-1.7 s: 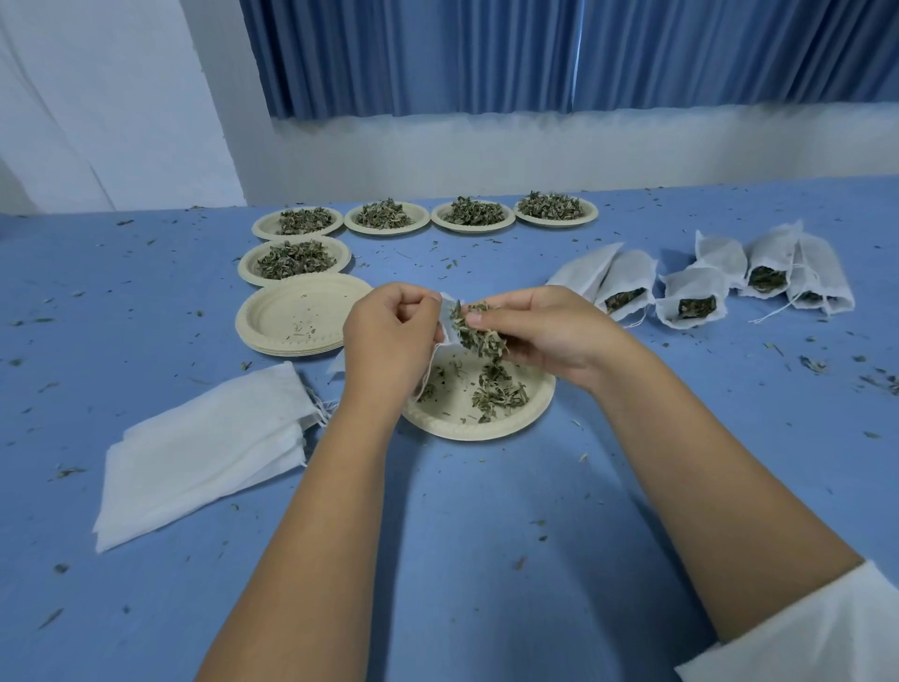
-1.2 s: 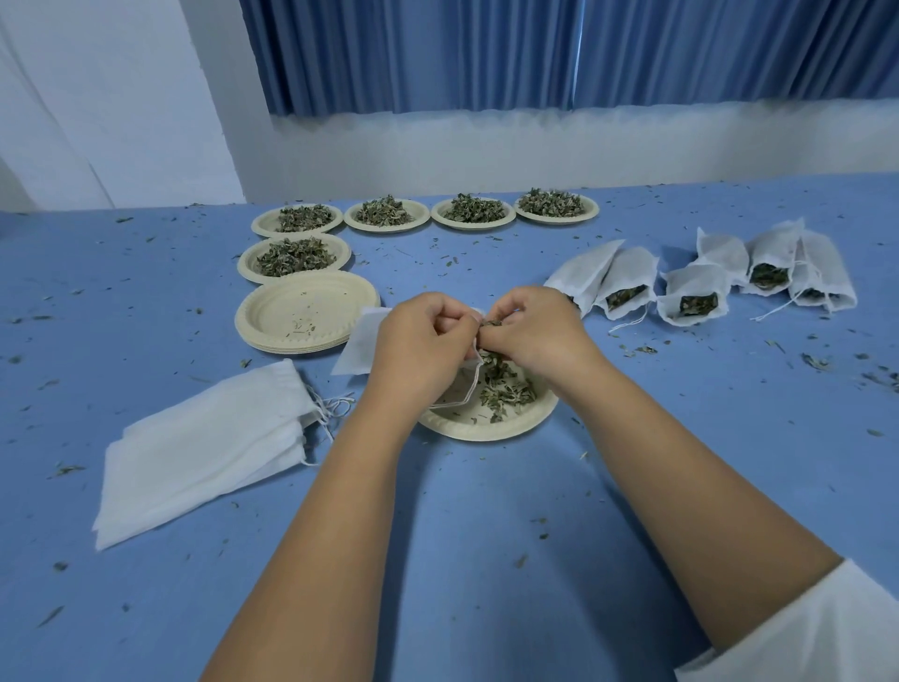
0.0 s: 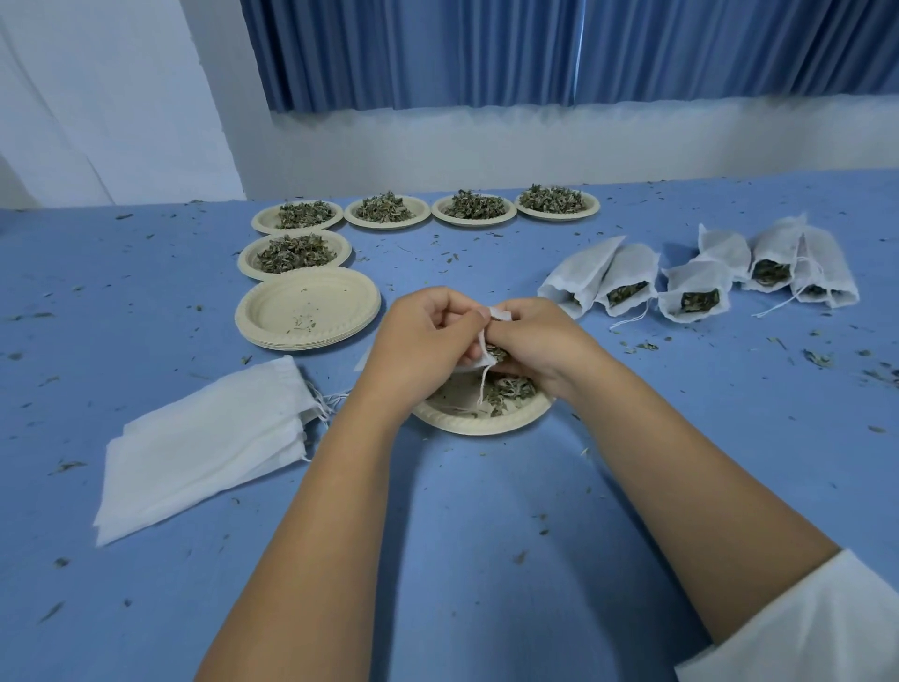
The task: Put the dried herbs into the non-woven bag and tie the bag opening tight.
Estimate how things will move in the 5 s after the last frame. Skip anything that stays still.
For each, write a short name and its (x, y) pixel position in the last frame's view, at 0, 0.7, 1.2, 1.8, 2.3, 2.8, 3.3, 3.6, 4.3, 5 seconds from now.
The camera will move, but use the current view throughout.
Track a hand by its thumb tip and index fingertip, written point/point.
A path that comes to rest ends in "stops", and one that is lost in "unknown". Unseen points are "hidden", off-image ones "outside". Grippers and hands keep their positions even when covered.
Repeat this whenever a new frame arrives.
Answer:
white non-woven drawstring bag: (480, 352) (446, 318) (461, 329) (460, 327) (476, 339) (432, 326) (434, 324) stops
clump of dried herbs: (496, 353) (457, 319) hidden hidden hidden hidden hidden hidden hidden hidden
small heap of dried herbs: (508, 388) (508, 388) (508, 388) (508, 388) (508, 388) (508, 388) (498, 397) (487, 381) (479, 394) (460, 391)
left hand: (477, 314)/(487, 320) (422, 293)/(434, 295) (447, 302)/(458, 307) (444, 297)/(453, 303) (466, 307)/(477, 312) (406, 285)/(417, 286) (411, 287)/(422, 289) (416, 289)/(426, 292) stops
right hand: (471, 332)/(475, 332) (477, 318)/(474, 317) (456, 328)/(474, 315) (460, 323)/(455, 312) (451, 338)/(455, 336) (465, 321)/(455, 333) (456, 373)/(447, 361) (460, 371)/(444, 368) (489, 351)/(472, 345) (461, 420)/(423, 377)

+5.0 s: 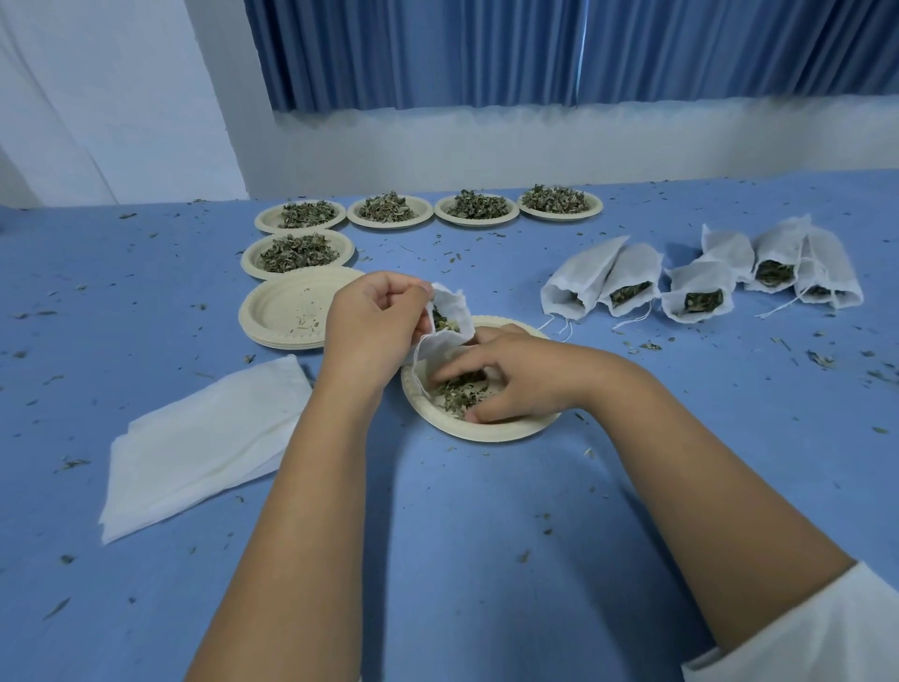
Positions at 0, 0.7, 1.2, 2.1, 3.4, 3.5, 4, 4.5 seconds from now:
white non-woven drawstring bag: (442, 323) (441, 323) (441, 323) (357, 351) (474, 331) (477, 335) (448, 321) (448, 323)
small heap of dried herbs: (464, 391) (470, 397) (494, 324) hidden hidden hidden hidden hidden
left hand: (422, 287)/(431, 293) (421, 287)/(430, 292) (417, 285)/(427, 289) (460, 308)/(472, 314) (466, 305)/(475, 311) (466, 310)/(479, 315) (422, 290)/(434, 294) (423, 292)/(434, 295)
right hand: (464, 419)/(427, 377) (460, 412)/(443, 412) (480, 331)/(475, 324) (475, 332)/(469, 324) (453, 338)/(456, 338) (460, 341)/(471, 339) (518, 360)/(509, 381) (470, 418)/(453, 373)

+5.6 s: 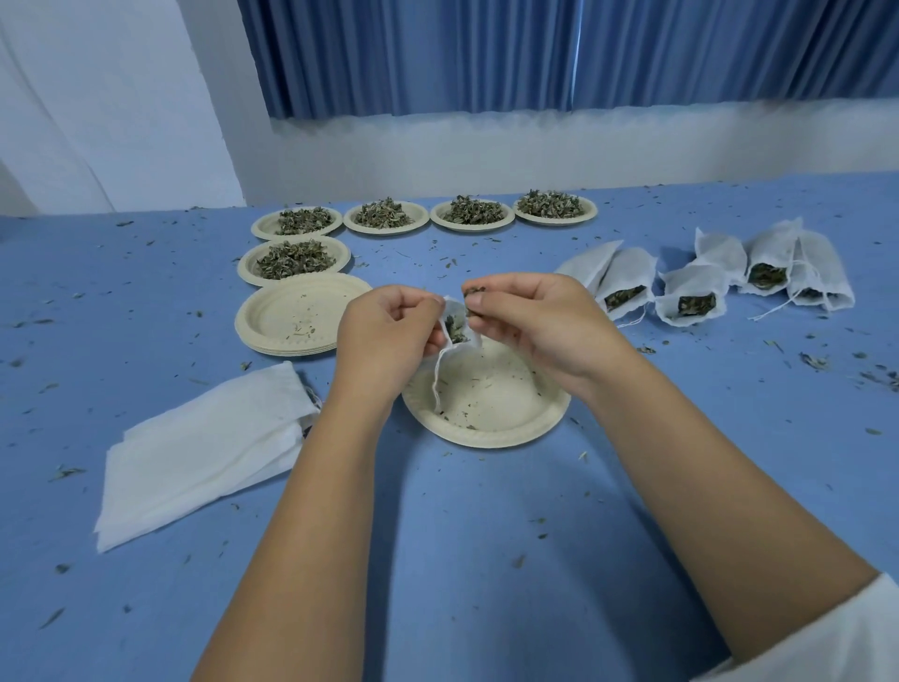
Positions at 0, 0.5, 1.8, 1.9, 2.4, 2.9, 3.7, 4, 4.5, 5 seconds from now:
white non-woven drawstring bag: (454, 329) (449, 336) (467, 327) (477, 328) (482, 344) (482, 345) (493, 330) (503, 248) (616, 253) (618, 266)
beige paper plate: (486, 388) (486, 388) (486, 388) (486, 388) (486, 388) (486, 388) (486, 388) (486, 388) (506, 402) (488, 368)
left hand: (434, 301)/(442, 307) (436, 304)/(448, 308) (444, 299)/(455, 300) (459, 302)/(469, 305) (477, 309)/(489, 314) (478, 307)/(487, 317) (484, 324)/(498, 330) (465, 318)/(461, 295) (439, 362)/(444, 353) (412, 348)/(420, 352)
right hand: (467, 304)/(464, 292) (460, 339)/(451, 320) (472, 314)/(464, 323) (468, 325)/(460, 335) (470, 340)/(473, 347) (465, 358)/(460, 362) (472, 313)/(465, 327) (532, 275)/(526, 274) (604, 285)/(596, 278) (619, 278)/(607, 295)

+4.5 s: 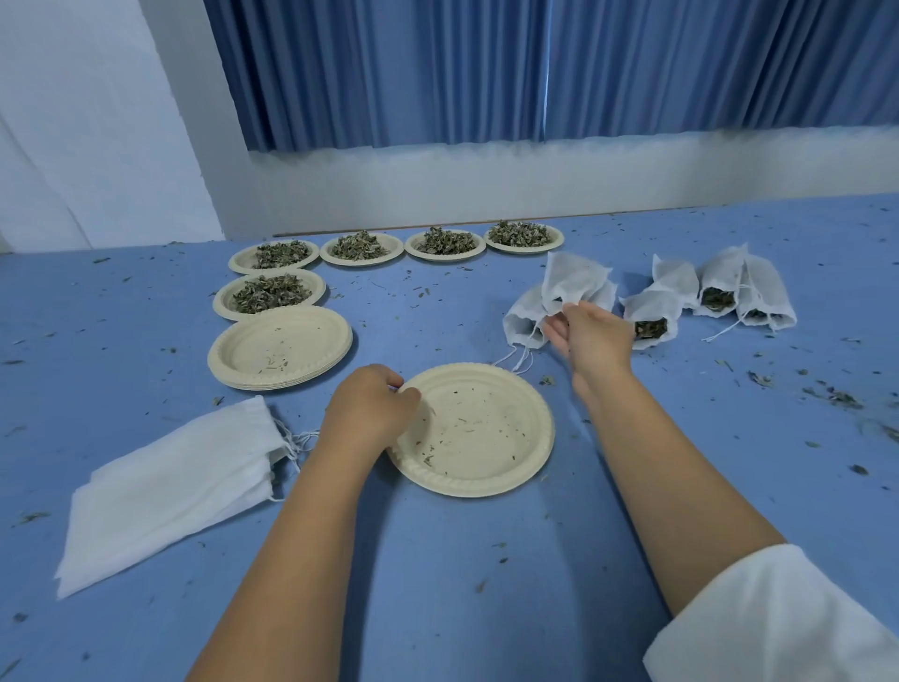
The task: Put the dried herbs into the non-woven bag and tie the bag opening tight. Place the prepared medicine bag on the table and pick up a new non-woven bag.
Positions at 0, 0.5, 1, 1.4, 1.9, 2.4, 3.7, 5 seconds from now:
beige paper plate: (471, 429) (452, 396) (381, 359) (295, 335) (258, 336) (262, 327) stops
paper plate of dried herbs: (270, 294) (270, 294) (270, 294) (270, 294) (270, 294) (261, 295) (416, 340) (416, 429)
left hand: (408, 391)/(414, 382) (381, 378)/(388, 382) (323, 354)/(333, 359) (291, 351)/(253, 337) (289, 341)/(277, 341) (258, 348)/(247, 340) (305, 382)/(308, 373) unknown
right hand: (564, 313)/(556, 306) (576, 306)/(565, 322) (462, 356)/(473, 371) (382, 340)/(380, 347) (345, 314)/(353, 325) (307, 295)/(301, 300) (466, 333)/(469, 336) (235, 428)/(267, 409)

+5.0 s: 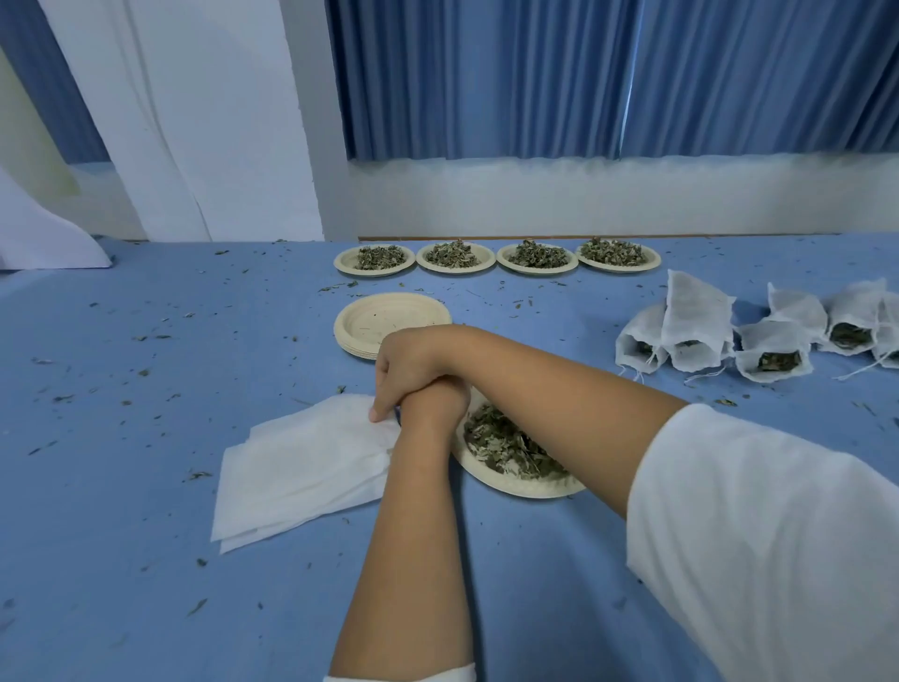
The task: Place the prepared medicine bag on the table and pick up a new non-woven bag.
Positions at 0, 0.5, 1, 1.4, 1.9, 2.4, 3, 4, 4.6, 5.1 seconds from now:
white non-woven drawstring bag: (312, 457) (399, 306) (467, 341) (468, 335) (517, 334) (510, 339) (491, 338) (491, 359) (502, 379) (503, 383)
clump of dried herbs: hidden hidden hidden hidden hidden hidden hidden (527, 361) (519, 339) (525, 358)
right hand: (367, 416)/(389, 402) (427, 320)/(437, 315) (512, 338)/(516, 346) (524, 344)/(521, 347) (510, 355)/(510, 356) (516, 346)/(509, 349) (525, 344)/(515, 335) (532, 360)/(532, 346) (521, 340)/(527, 321) (518, 373)/(515, 366)

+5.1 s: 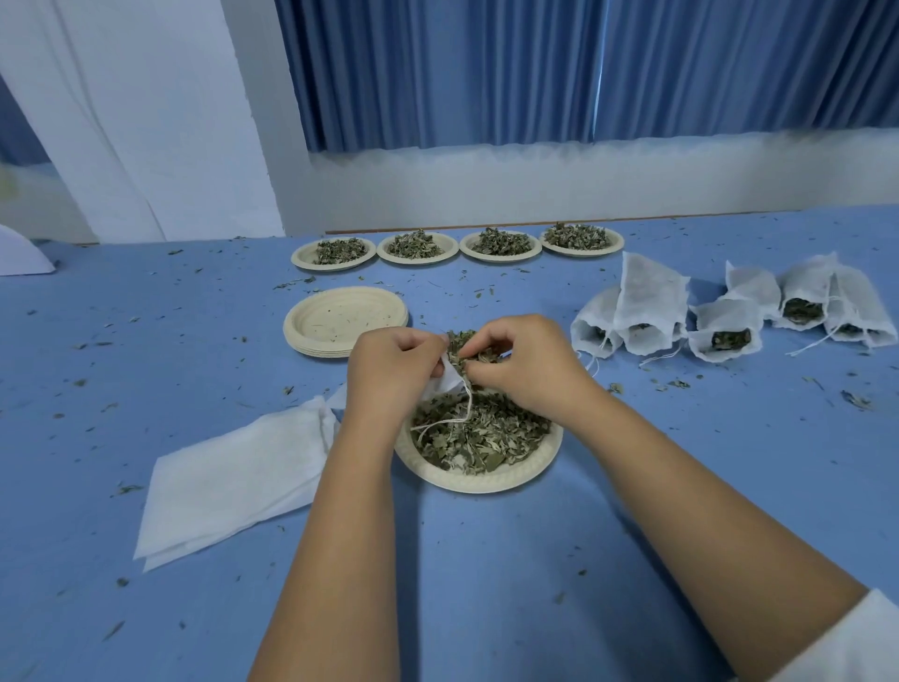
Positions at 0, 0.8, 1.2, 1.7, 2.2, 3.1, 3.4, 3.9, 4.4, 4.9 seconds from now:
white non-woven drawstring bag: (444, 377) (445, 377) (451, 377) (444, 379) (443, 381) (448, 375) (459, 385) (467, 380) (454, 376) (438, 366)
clump of dried herbs: (469, 350) (467, 359) (475, 367) (466, 364) (464, 359) (457, 359) hidden hidden hidden hidden
left hand: (445, 333)/(453, 352) (450, 337)/(455, 346) (455, 337)/(464, 344) (441, 333)/(453, 341) (443, 335)/(456, 339) (437, 333)/(447, 339) (459, 345)/(472, 350) (467, 339)/(477, 345) (442, 336)/(458, 339) (411, 329)/(427, 338)
right hand: (464, 366)/(458, 358) (454, 357)/(471, 331) (454, 362)/(464, 359) (455, 343)/(463, 357) (464, 336)/(467, 347) (472, 381)/(471, 362) (460, 368)/(476, 349) (463, 365)/(469, 371) (465, 350)/(467, 368) (483, 394)/(463, 379)

